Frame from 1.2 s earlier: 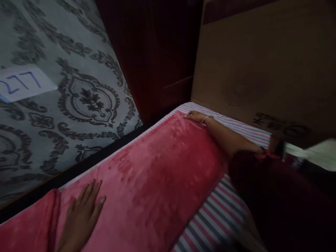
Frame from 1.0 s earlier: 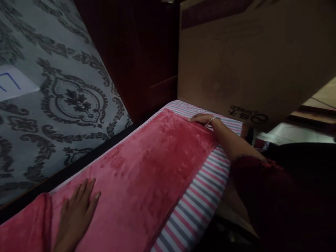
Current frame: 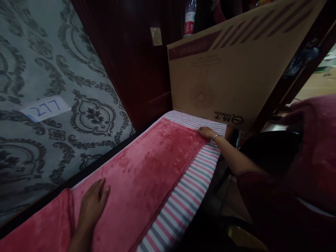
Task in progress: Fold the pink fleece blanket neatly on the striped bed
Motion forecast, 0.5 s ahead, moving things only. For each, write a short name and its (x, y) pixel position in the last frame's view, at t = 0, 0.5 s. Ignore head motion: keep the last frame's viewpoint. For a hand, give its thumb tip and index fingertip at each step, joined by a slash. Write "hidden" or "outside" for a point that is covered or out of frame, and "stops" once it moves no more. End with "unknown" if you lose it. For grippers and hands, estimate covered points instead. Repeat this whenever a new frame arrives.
left hand: (107, 187)/(105, 180) (123, 191)/(121, 177)

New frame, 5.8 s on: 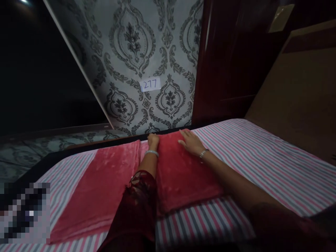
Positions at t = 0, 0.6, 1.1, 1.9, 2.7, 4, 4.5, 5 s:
pink fleece blanket: (159, 178) (162, 173) (160, 170) (160, 166) hidden (149, 176) (150, 174) (148, 171)
left hand: (158, 130)/(155, 130) (153, 137)/(155, 137) (154, 135)/(154, 136) (155, 137)/(155, 139) unknown
right hand: (179, 140)/(179, 130) (177, 144)/(178, 137) (185, 129)/(182, 129) (184, 131)/(186, 135) (217, 157)/(212, 154) (220, 194)/(216, 167) (219, 189)/(219, 167) (226, 190)/(219, 168)

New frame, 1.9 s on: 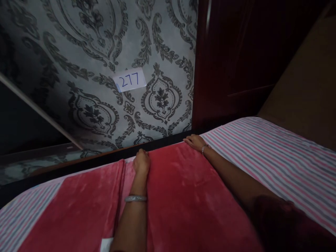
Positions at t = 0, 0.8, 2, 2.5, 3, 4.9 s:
pink fleece blanket: (151, 204) hidden (128, 239) (130, 235) (129, 225) (147, 223)
right hand: (183, 139)/(186, 144) (236, 187)/(226, 178) outside/(240, 211) outside/(246, 211) outside/(246, 214) (194, 178)/(189, 167)

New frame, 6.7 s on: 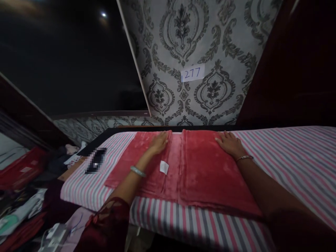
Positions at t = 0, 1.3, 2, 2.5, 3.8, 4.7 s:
pink fleece blanket: (176, 165) (176, 165) (179, 162) (186, 163) (214, 165) (220, 164)
left hand: (168, 141)/(170, 133) (173, 187)/(169, 169) (124, 160)/(121, 163) (189, 128)/(191, 120) (188, 150)/(187, 147) (188, 181)/(186, 180)
right hand: (216, 138)/(218, 133) (169, 139)/(169, 135) (153, 164)/(159, 149) (202, 125)/(183, 128) (264, 161)/(256, 149) (270, 183)/(259, 158)

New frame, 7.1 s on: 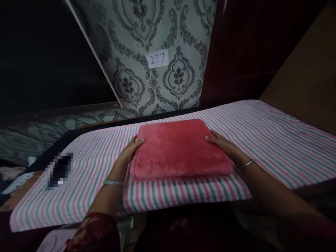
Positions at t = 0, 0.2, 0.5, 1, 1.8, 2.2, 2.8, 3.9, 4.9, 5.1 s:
pink fleece blanket: (178, 148) (180, 148) (178, 137) (179, 137) (179, 138) (177, 138) (178, 142) (179, 153) stops
left hand: (147, 141)/(144, 134) (147, 139)/(141, 129) (149, 132)/(142, 128) (142, 154)/(141, 151) (142, 165)/(148, 155) (142, 156)/(140, 151) (145, 156)/(139, 149) (170, 128)/(164, 120) (168, 133)/(161, 127) (166, 132)/(159, 126)
right hand: (204, 137)/(203, 131) (204, 136)/(203, 127) (203, 129)/(203, 123) (218, 142)/(214, 136) (217, 150)/(217, 138) (223, 146)/(221, 142) (220, 148)/(219, 142) (181, 126)/(180, 121) (178, 129)/(180, 124) (183, 126)/(185, 124)

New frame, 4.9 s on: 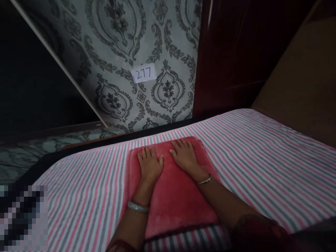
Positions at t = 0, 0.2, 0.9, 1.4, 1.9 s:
left hand: (161, 155)/(153, 147) (158, 154)/(150, 146) (155, 177)/(152, 162) (182, 216)/(179, 192) (155, 205)/(151, 184)
right hand: (171, 149)/(173, 142) (177, 146)/(179, 141) (174, 146)/(172, 138) (159, 160)/(155, 150) (166, 189)/(161, 168)

